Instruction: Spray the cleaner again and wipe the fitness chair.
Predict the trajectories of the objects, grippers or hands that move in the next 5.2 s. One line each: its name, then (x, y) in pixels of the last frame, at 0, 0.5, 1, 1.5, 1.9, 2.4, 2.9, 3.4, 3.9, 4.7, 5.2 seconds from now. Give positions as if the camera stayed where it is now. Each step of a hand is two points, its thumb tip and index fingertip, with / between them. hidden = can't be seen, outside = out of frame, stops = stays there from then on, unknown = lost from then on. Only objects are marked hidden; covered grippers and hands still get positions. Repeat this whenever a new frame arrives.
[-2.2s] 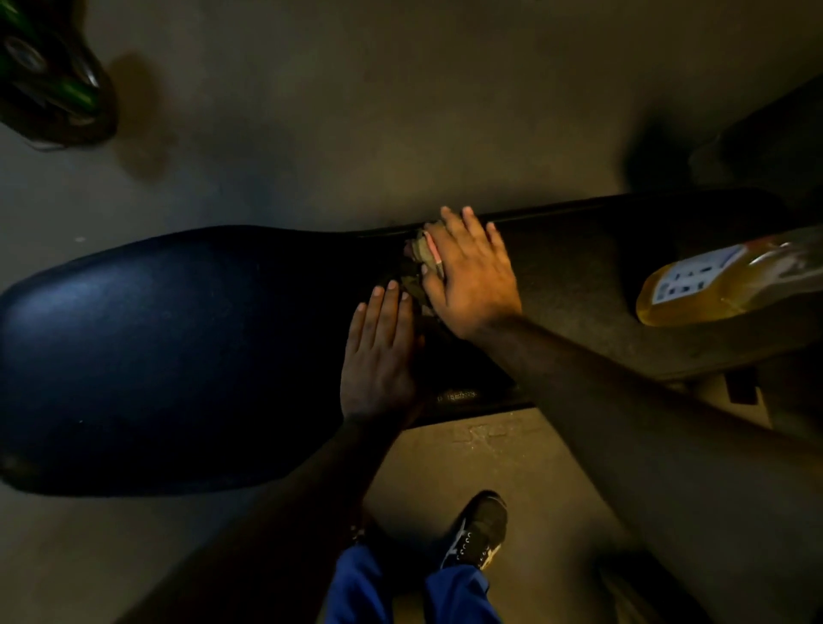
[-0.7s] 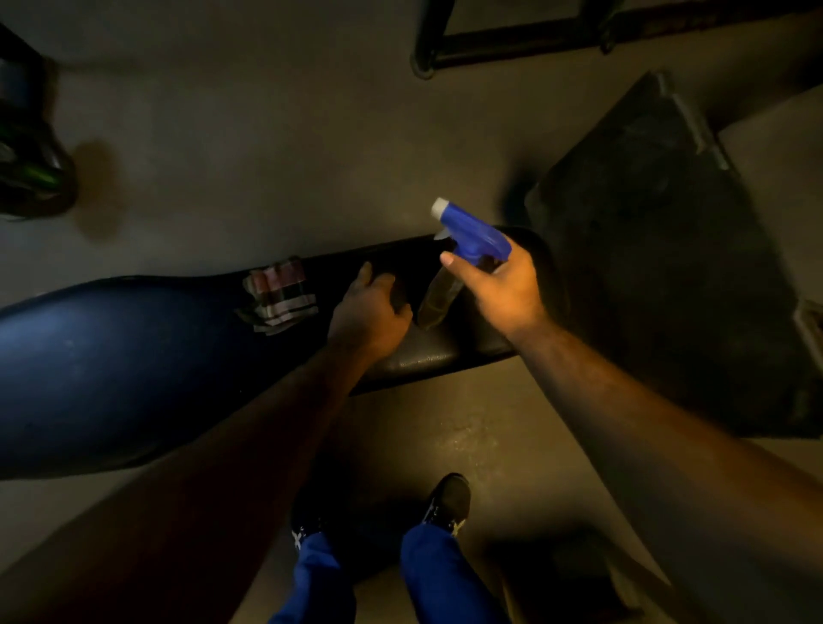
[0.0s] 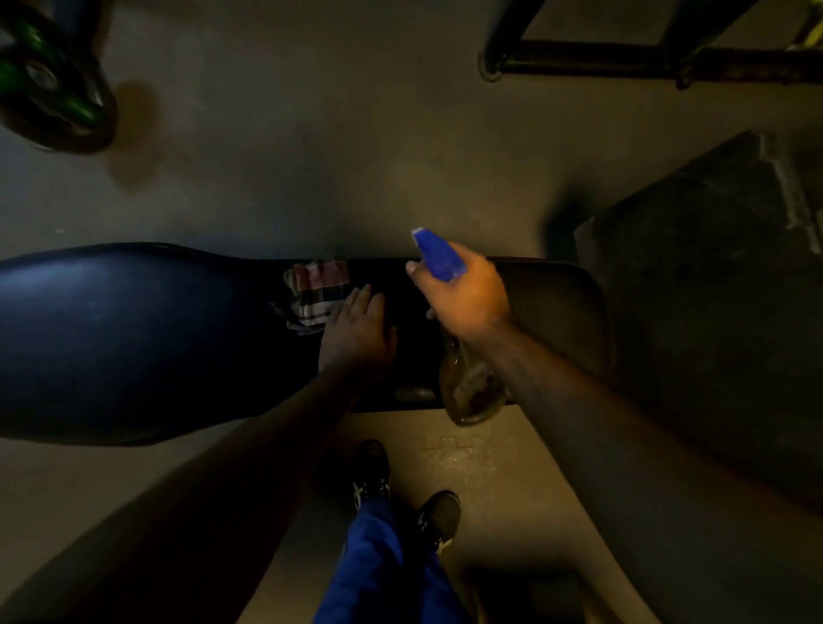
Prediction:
spray bottle with blue trigger head: (460, 337) (441, 382) (459, 390) (519, 406) (582, 393) (617, 454) (570, 503) (527, 445) (447, 500) (392, 482) (338, 464)
left hand: (392, 327)/(377, 294) (384, 336)/(356, 301) (402, 341)/(389, 306) (479, 343)/(465, 308) (534, 345)/(520, 310) (536, 344)/(521, 308) (498, 344)/(489, 310) (432, 342)/(420, 306) (383, 363)/(378, 330) (321, 375)/(312, 339) (299, 394)/(298, 364)
right hand: (406, 263)/(421, 275) (387, 291)/(405, 284) (421, 305)/(431, 301) (494, 310)/(506, 319) (570, 300)/(581, 316) (608, 366)/(617, 375) (546, 407)/(556, 419) (507, 346)/(518, 361) (421, 406)/(431, 417) (351, 404)/(365, 399) (299, 393)/(308, 387)

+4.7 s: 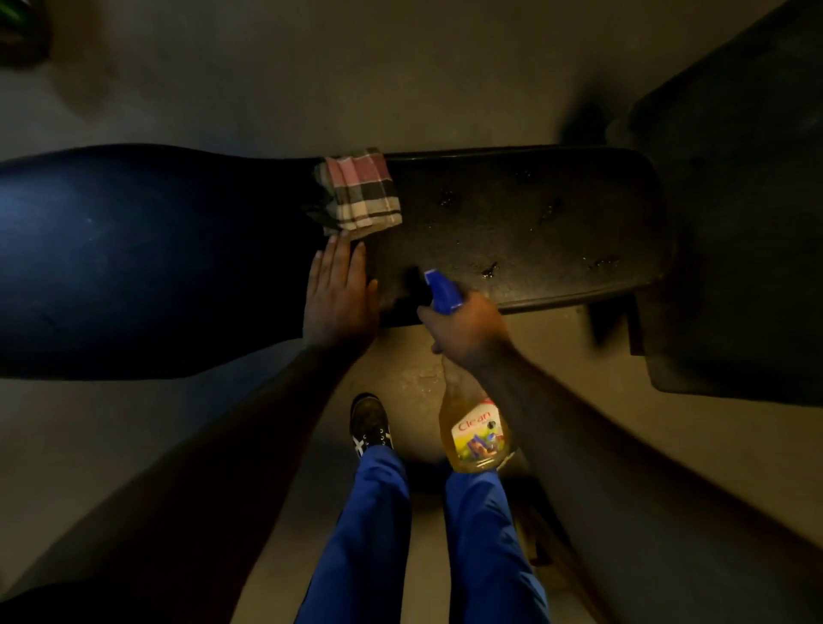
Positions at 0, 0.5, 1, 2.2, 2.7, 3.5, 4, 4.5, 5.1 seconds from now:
spray bottle with blue trigger head: (467, 386) (417, 367) (174, 200) (173, 192) stops
folded plaid cloth: (359, 194) (359, 194) (359, 194) (359, 194) (348, 189) (383, 189) (417, 193) (416, 253) (429, 294)
left hand: (371, 284)/(356, 245) (354, 304)/(346, 271) (229, 265)/(219, 215) (303, 297)/(294, 296) (325, 235)/(295, 206) (328, 246)/(298, 210) (325, 238)/(297, 211) (327, 253)/(315, 221) (373, 227)/(367, 197)
right hand: (415, 308)/(428, 304) (365, 293)/(372, 287) (76, 180)/(54, 149) (338, 248)/(323, 237) (325, 206)/(328, 166) (377, 213)/(369, 177) (384, 215)/(399, 178) (407, 290)/(399, 250) (409, 312)/(408, 287)

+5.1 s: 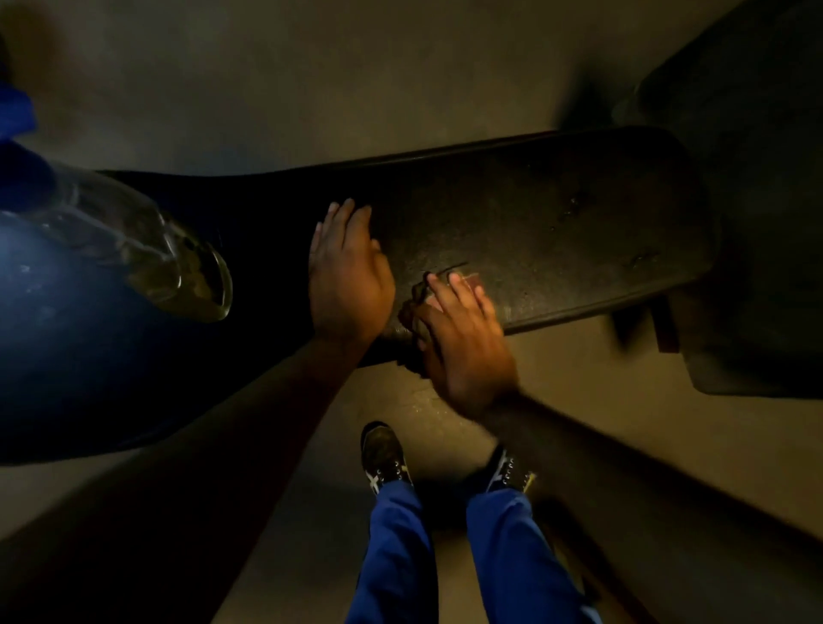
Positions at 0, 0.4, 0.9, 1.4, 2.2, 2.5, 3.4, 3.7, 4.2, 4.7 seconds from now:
folded plaid cloth: (441, 315) (462, 242) (469, 160) (471, 216) (597, 234) (604, 217) (598, 167) (591, 211) (646, 241) (703, 182)
left hand: (368, 244)/(359, 209) (390, 248)/(370, 211) (396, 259)/(369, 210) (403, 250)/(386, 215) (490, 236)/(483, 204) (497, 214)/(480, 179) (501, 214)/(478, 184) (526, 224)/(501, 193) (589, 210)/(582, 182) (610, 190)/(590, 155)
right hand: (420, 341)/(416, 309) (452, 280)/(436, 249) (436, 173)/(452, 144) (456, 266)/(439, 226) (568, 251)/(578, 210) (583, 243)/(575, 206) (586, 199)/(575, 158) (585, 250)/(567, 207) (617, 281)/(614, 232) (688, 212)/(679, 173)

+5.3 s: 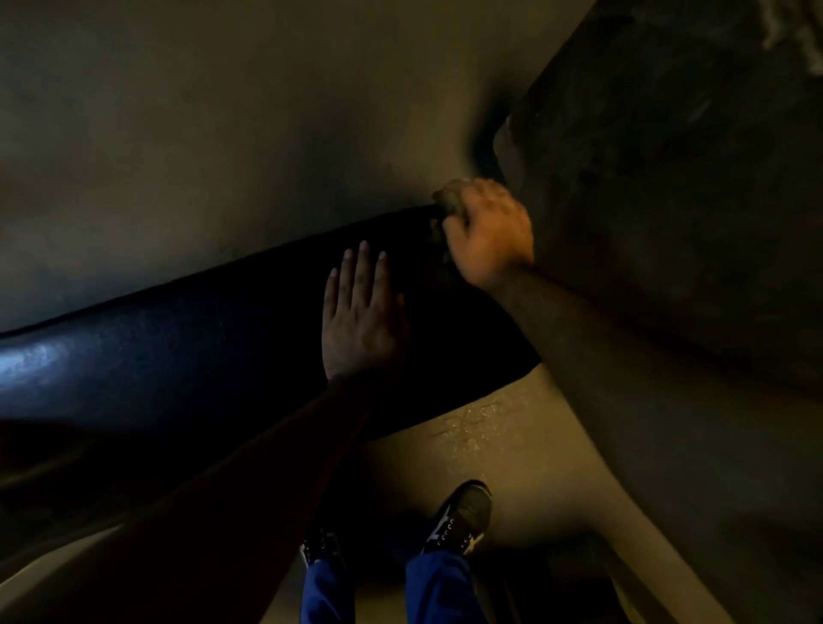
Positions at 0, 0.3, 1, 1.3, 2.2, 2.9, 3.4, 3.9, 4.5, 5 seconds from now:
folded plaid cloth: (465, 212) (491, 232) (404, 250) (432, 284) (320, 310) (275, 321) (293, 392) (198, 352) (130, 332) (145, 415)
left hand: (397, 294)/(376, 254) (396, 294)/(375, 254) (377, 315)/(351, 276) (381, 327)/(354, 286) (270, 368)/(238, 323) (228, 380)/(231, 341) (150, 427)/(139, 384) (101, 431)/(81, 391) (85, 442)/(53, 409) (68, 484)/(58, 441)
right hand: (449, 224)/(452, 201) (479, 247)/(488, 210) (397, 294)/(384, 249) (425, 341)/(407, 291) (302, 363)/(305, 300) (279, 367)/(257, 316) (250, 418)/(282, 365) (188, 390)/(188, 336) (123, 355)/(123, 308) (119, 467)/(130, 401)

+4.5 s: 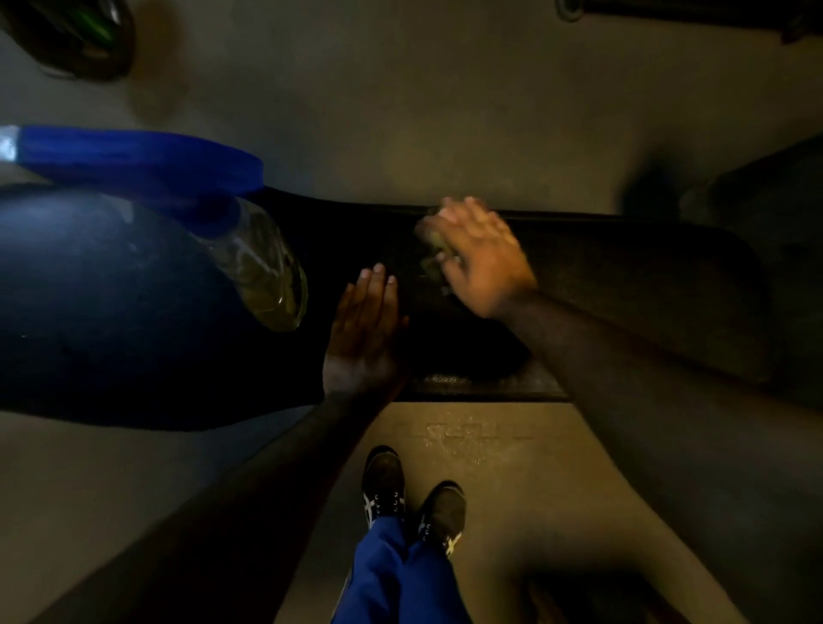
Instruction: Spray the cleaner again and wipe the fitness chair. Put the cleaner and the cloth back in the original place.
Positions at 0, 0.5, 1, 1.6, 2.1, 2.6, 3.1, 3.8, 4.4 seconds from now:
spray bottle with blue trigger head: (231, 238) (231, 238) (231, 238) (115, 230) (36, 219) (113, 227) (261, 303) hidden hidden
folded plaid cloth: (450, 238) (457, 311) (442, 290) (362, 238) (304, 293) (330, 348) (528, 434) hidden outside
left hand: (398, 316)/(385, 279) (389, 345)/(379, 307) (304, 346)/(284, 361) (195, 284)/(162, 258) (142, 283)/(111, 253) (199, 298)/(164, 257) (355, 425)/(306, 352) unknown
right hand: (447, 255)/(442, 217) (419, 348)/(439, 296) (405, 312)/(437, 266) (320, 256)/(353, 211) (291, 347)/(286, 278) (316, 382)/(307, 330) (524, 441)/(498, 395) unknown

